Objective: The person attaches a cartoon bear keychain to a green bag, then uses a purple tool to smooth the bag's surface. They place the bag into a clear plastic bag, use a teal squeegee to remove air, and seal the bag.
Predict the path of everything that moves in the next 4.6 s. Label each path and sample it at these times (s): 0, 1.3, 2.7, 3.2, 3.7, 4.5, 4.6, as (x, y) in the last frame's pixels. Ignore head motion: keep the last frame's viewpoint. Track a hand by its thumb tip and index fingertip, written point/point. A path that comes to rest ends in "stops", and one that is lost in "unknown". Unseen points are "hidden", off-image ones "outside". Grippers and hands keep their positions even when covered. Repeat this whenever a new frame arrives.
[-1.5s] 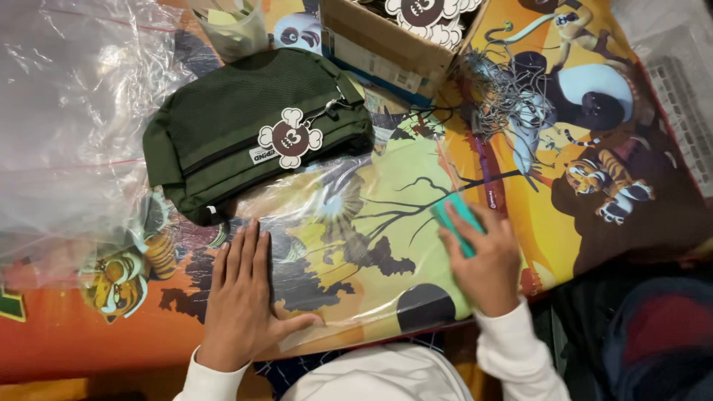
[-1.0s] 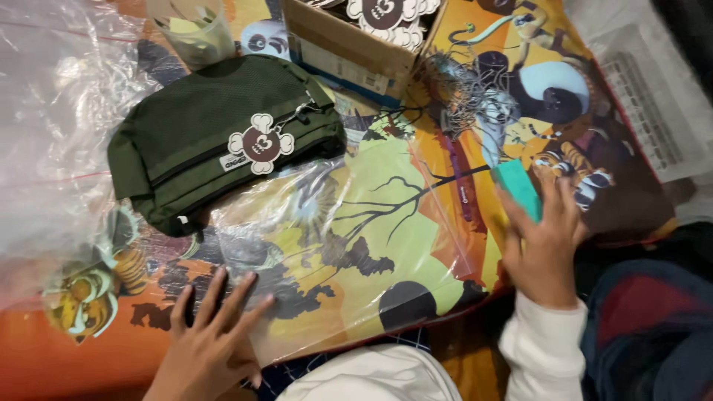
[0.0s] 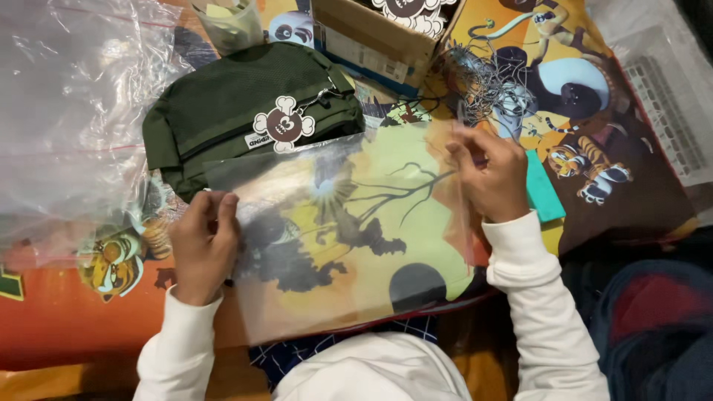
teal sponge: (543, 189) (440, 155) (360, 245) (328, 214) (430, 148) stops
left hand: (234, 197)/(236, 203) (315, 267)/(265, 204) (319, 304)/(267, 211) (330, 309)/(271, 213) stops
right hand: (445, 142)/(450, 133) (432, 166)/(441, 138) (362, 266)/(351, 233) (323, 234)/(324, 197) (421, 157)/(433, 127) (416, 162)/(430, 133) (417, 158)/(436, 128)

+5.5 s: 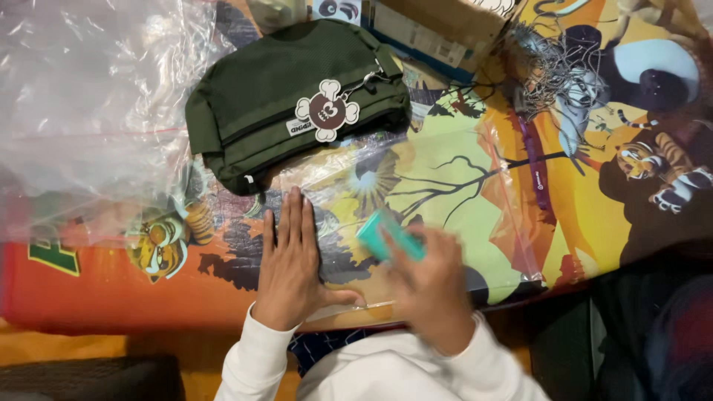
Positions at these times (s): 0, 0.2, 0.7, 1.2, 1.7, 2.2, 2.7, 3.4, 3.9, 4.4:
teal sponge: (390, 237) (440, 232) (354, 231) (487, 151) (383, 170) (390, 256) (448, 230) (449, 147) (469, 147) (405, 237)
clear plastic zip bag: (403, 221) (404, 223) (406, 222) (402, 230) (396, 228) (393, 225) (394, 232) (396, 223) stops
left hand: (365, 303)/(306, 200) (367, 306)/(308, 200) (362, 299)/(307, 201) (364, 307)/(306, 200) (361, 308)/(303, 206) (362, 303)/(303, 205) (365, 305)/(301, 207) (367, 303)/(301, 204) (365, 303)/(300, 202) (363, 280)/(301, 203)
right hand: (386, 265)/(380, 227) (432, 252)/(432, 216) (340, 251)/(337, 218) (470, 161)/(490, 133) (372, 187)/(377, 160) (380, 274)/(376, 242) (432, 244)/(446, 209) (433, 158)/(451, 124) (452, 157)/(470, 128) (397, 256)/(398, 222)

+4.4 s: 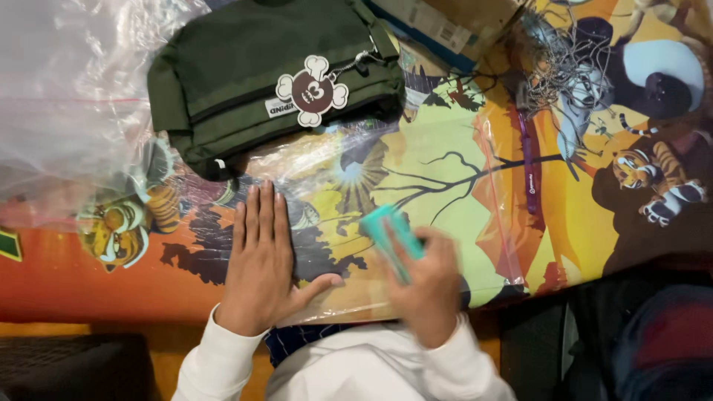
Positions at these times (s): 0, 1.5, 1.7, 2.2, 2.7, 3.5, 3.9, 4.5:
teal sponge: (391, 237) (437, 137) (469, 142) (429, 233) (327, 197) (604, 176) (611, 183) (611, 183)
clear plastic zip bag: (381, 217) (379, 223) (375, 229) (376, 224) (387, 225) (382, 229) (347, 234) (345, 239)
left hand: (344, 280)/(280, 194) (312, 262)/(275, 197) (312, 264)/(276, 199) (310, 261)/(276, 199) (314, 260)/(275, 197) (309, 265)/(291, 215) (284, 270)/(260, 221) (419, 271)/(401, 231)
right hand: (381, 255)/(385, 220) (423, 150)/(436, 113) (457, 147)/(473, 112) (415, 248)/(420, 214) (315, 215)/(314, 177) (573, 176)/(624, 159) (459, 230)/(465, 213) (444, 243)/(467, 198)

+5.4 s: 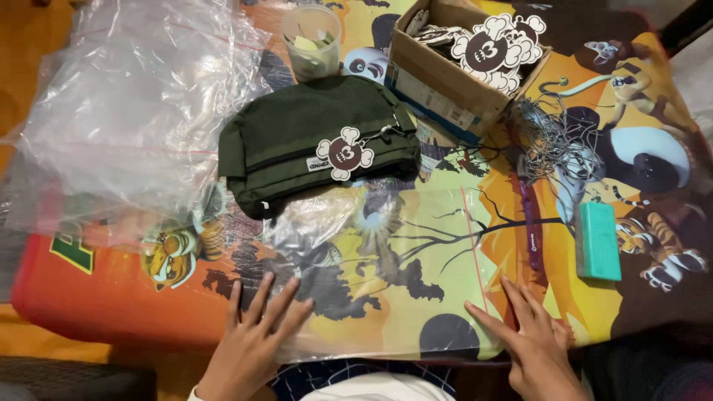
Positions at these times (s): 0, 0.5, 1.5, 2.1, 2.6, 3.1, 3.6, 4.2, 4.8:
teal sponge: (597, 241) (597, 241) (606, 234) (368, 225) (419, 206) (473, 185) (447, 272) (382, 208) (361, 258)
clear plastic zip bag: (381, 273) (397, 303) (409, 267) (420, 260) (415, 259) (409, 263) (409, 258) (414, 258) (413, 252)
left hand: (279, 348)/(311, 300) (241, 326)/(265, 300) (355, 294)/(337, 236) (371, 304)/(320, 221) (373, 304)/(316, 217) (371, 306)/(320, 216) (354, 275)/(315, 218) stops
right hand: (533, 358)/(468, 306) (608, 392)/(566, 348) (599, 253)/(632, 226) (367, 255)/(356, 214) (414, 234)/(425, 192) (462, 206)/(471, 166) (438, 302)/(436, 267) (373, 235)/(373, 197) (357, 283)/(351, 246)

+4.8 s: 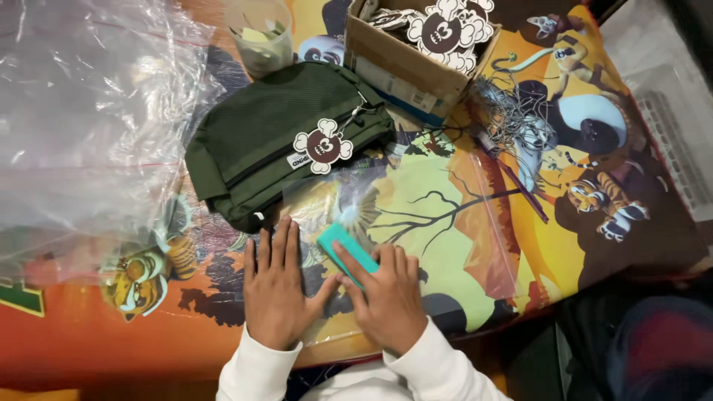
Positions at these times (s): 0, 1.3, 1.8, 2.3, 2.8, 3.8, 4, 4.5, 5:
teal sponge: (346, 253) (416, 220) (513, 197) (554, 211) stops
clear plastic zip bag: (396, 239) (395, 248) (393, 256) (364, 270) (290, 288) (196, 280) (165, 305) (167, 299) (178, 285)
green zippered pouch with cartoon tag: (287, 140) (287, 140) (287, 140) (287, 140) (287, 140) (287, 140) (287, 140) (302, 144) (341, 187)
left hand: (338, 273)/(293, 222) (343, 276)/(292, 222) (339, 277)/(292, 228) (308, 310)/(249, 262) (216, 318)/(175, 270) (200, 295)/(210, 286) (171, 313)/(184, 308) (199, 288)/(175, 293) (219, 277)/(200, 283)
right hand: (344, 278)/(334, 242) (410, 242)/(411, 208) (506, 212)/(521, 186) (450, 247)/(473, 228) (394, 282)/(387, 257) (356, 210)/(351, 197) (339, 181)/(317, 133) (375, 170)/(336, 162) (420, 220)/(394, 189)

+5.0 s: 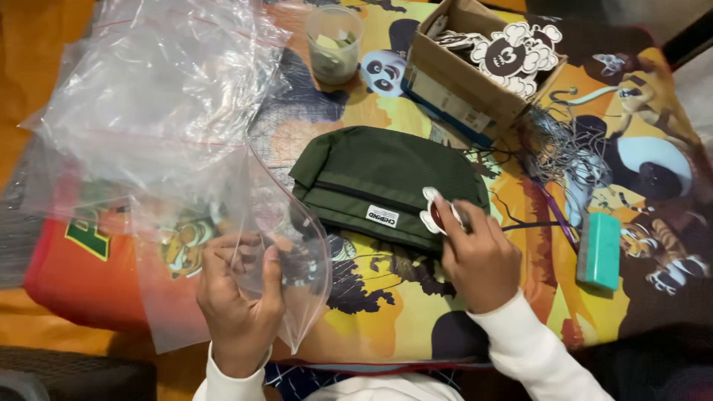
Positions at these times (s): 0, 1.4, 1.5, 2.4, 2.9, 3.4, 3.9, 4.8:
clear plastic zip bag: (234, 251) (303, 155) (296, 151) (320, 148) (314, 158) (326, 175) (343, 169) (342, 174)
green zippered pouch with cartoon tag: (388, 189) (473, 257) (463, 259) (421, 236) (394, 227) (388, 228) (388, 227) (385, 216)
left hand: (269, 251)/(252, 253) (383, 185)/(371, 176) (375, 183)/(360, 177) (343, 221)/(350, 197) (356, 241)/(352, 224) (323, 202)/(310, 196) (321, 196)/(332, 199) (347, 202)/(342, 189)
right hand: (460, 234)/(439, 200) (504, 249)/(519, 217) (494, 248)/(505, 219) (428, 197)/(455, 152) (421, 176)/(437, 146) (427, 193)/(417, 160) (416, 187)/(431, 171) (383, 329)/(380, 303)

